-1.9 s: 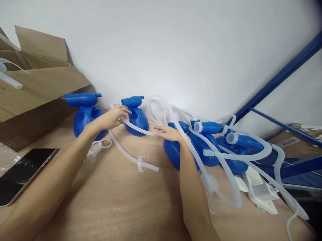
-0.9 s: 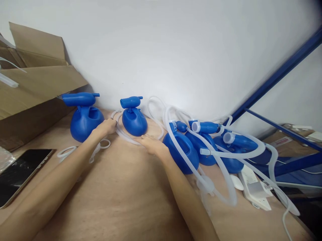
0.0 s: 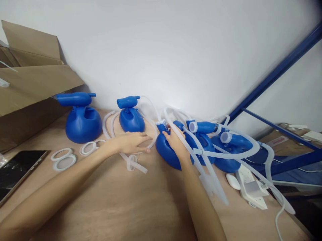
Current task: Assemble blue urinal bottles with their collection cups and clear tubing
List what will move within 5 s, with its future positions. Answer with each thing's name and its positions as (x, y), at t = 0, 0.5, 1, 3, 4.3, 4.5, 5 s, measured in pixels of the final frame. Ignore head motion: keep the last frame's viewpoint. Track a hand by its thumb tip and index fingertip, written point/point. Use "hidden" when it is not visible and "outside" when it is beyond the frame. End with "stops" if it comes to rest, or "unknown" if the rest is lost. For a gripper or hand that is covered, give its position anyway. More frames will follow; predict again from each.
blue urinal bottle: (170, 151) (171, 160) (173, 169) (174, 172) (174, 176) stops
clear tubing with cap: (150, 104) (149, 105) (163, 119) (155, 125) (153, 123) stops
white plastic ring: hidden hidden hidden (150, 142) (151, 150) (150, 150) (135, 151)
left hand: (150, 149)/(150, 141) (161, 137)/(164, 126) (159, 136)/(161, 132) (136, 122)/(143, 114) (157, 158)/(145, 157) (157, 160)/(143, 158) (137, 158)/(128, 162)
right hand: (164, 131)/(165, 126) (162, 136)/(164, 137) (160, 143)/(163, 142) (157, 163)/(153, 138) (157, 166)/(150, 151) (157, 168)/(152, 156) (160, 172)/(150, 155)

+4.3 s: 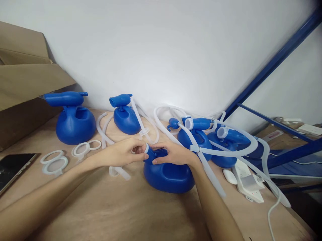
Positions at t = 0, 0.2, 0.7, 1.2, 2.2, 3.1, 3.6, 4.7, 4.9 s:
clear tubing with cap: (147, 120) (147, 120) (147, 120) (147, 120) (158, 123) (161, 124) (162, 124) (160, 128) (163, 131)
white plastic ring: (145, 148) (144, 148) (128, 150) hidden hidden hidden hidden hidden hidden
left hand: (150, 156)/(138, 155) (150, 158)/(136, 156) (129, 157)/(120, 162) (94, 167)/(96, 164) (79, 153)/(88, 149) (76, 158)/(93, 149) unknown
right hand: (151, 165)/(144, 150) (151, 166)/(146, 154) (154, 170)/(144, 153) (152, 166)/(145, 146) (167, 140)/(170, 137) (178, 141)/(173, 135) (173, 132)/(169, 128) (163, 136)/(161, 123) (163, 135)/(162, 121)

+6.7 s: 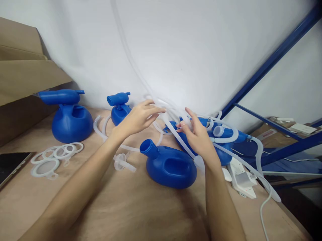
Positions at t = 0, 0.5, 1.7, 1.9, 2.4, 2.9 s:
clear tubing with cap: (143, 84) (84, 119) (88, 90) (88, 98) (91, 100) (92, 116)
clear tubing with cap: (182, 115) (169, 122) (182, 114) (186, 101) (227, 55) (234, 50)
left hand: (157, 114)/(165, 112) (156, 120)/(159, 118) (146, 98)/(148, 95) (143, 100)/(145, 98) (150, 110)/(152, 107) (151, 121)/(154, 113)
right hand: (180, 122)/(182, 109) (171, 128)/(169, 124) (182, 134)/(178, 120) (189, 128)/(190, 113) (222, 107)/(218, 101) (228, 116)/(233, 105)

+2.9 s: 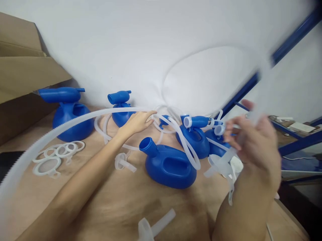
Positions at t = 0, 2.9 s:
clear tubing with cap: (93, 114) (93, 84)
clear tubing with cap: (241, 47) (216, 60)
blue collection cup: (165, 120) (184, 92)
left hand: (152, 119)/(156, 112) (96, 81)/(93, 87)
right hand: (233, 114)/(238, 103) (209, 111)/(210, 103)

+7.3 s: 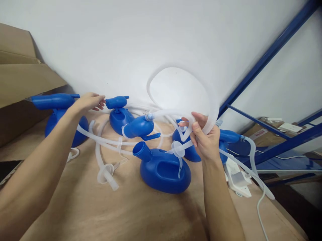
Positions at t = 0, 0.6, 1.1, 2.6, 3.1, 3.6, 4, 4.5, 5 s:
clear tubing with cap: (85, 132) (77, 123) stops
clear tubing with cap: (194, 76) (183, 72) (194, 63) (175, 110) (181, 87) (175, 95) (172, 101) (181, 129) (180, 132)
blue collection cup: (138, 127) (120, 112) (123, 115) (130, 117) (134, 124) (130, 120) (126, 112) (150, 124) (146, 122)
translucent cup lid: (124, 131) hidden hidden (99, 100) (114, 106) (106, 102) (97, 94) (130, 107) (120, 105)
left hand: (109, 93)/(108, 102) (128, 117)/(125, 101) (134, 124)/(131, 102) (121, 92)/(118, 95) (132, 101)/(129, 100) (128, 95)/(123, 97) (117, 85)/(116, 91) (141, 101)/(138, 111) (134, 101)/(128, 122)
right hand: (193, 120)/(191, 113) (186, 112)/(190, 99) (209, 115)/(261, 84) (159, 123)/(156, 120) (155, 124)/(155, 127) (157, 121)/(157, 126) (159, 122)/(157, 117) (139, 136)/(153, 111) (137, 134)/(149, 116)

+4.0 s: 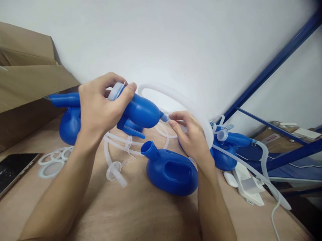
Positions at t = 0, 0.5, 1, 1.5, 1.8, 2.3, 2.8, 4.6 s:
clear tubing with cap: (184, 100) (193, 128) (191, 132) (195, 130) stops
blue collection cup: (140, 110) (162, 122) (156, 121) (152, 123) (147, 121) (153, 119) (162, 115) (149, 124)
translucent cup lid: (116, 92) (145, 105) (134, 103) (126, 101) (113, 108) (134, 149) hidden (71, 149)
left hand: (133, 83)/(131, 90) (155, 99)/(150, 109) (147, 100)/(139, 120) (139, 102)/(137, 107) (121, 114)/(119, 111) (133, 136)/(139, 126) (147, 130)/(141, 128) (122, 126)/(123, 122)
right hand: (170, 121)/(168, 116) (150, 134)/(164, 110) (148, 132)/(159, 115) (145, 138)/(156, 116) (142, 133)/(151, 116) (150, 129)/(154, 116) (157, 127)/(162, 113) (146, 139)/(172, 100)

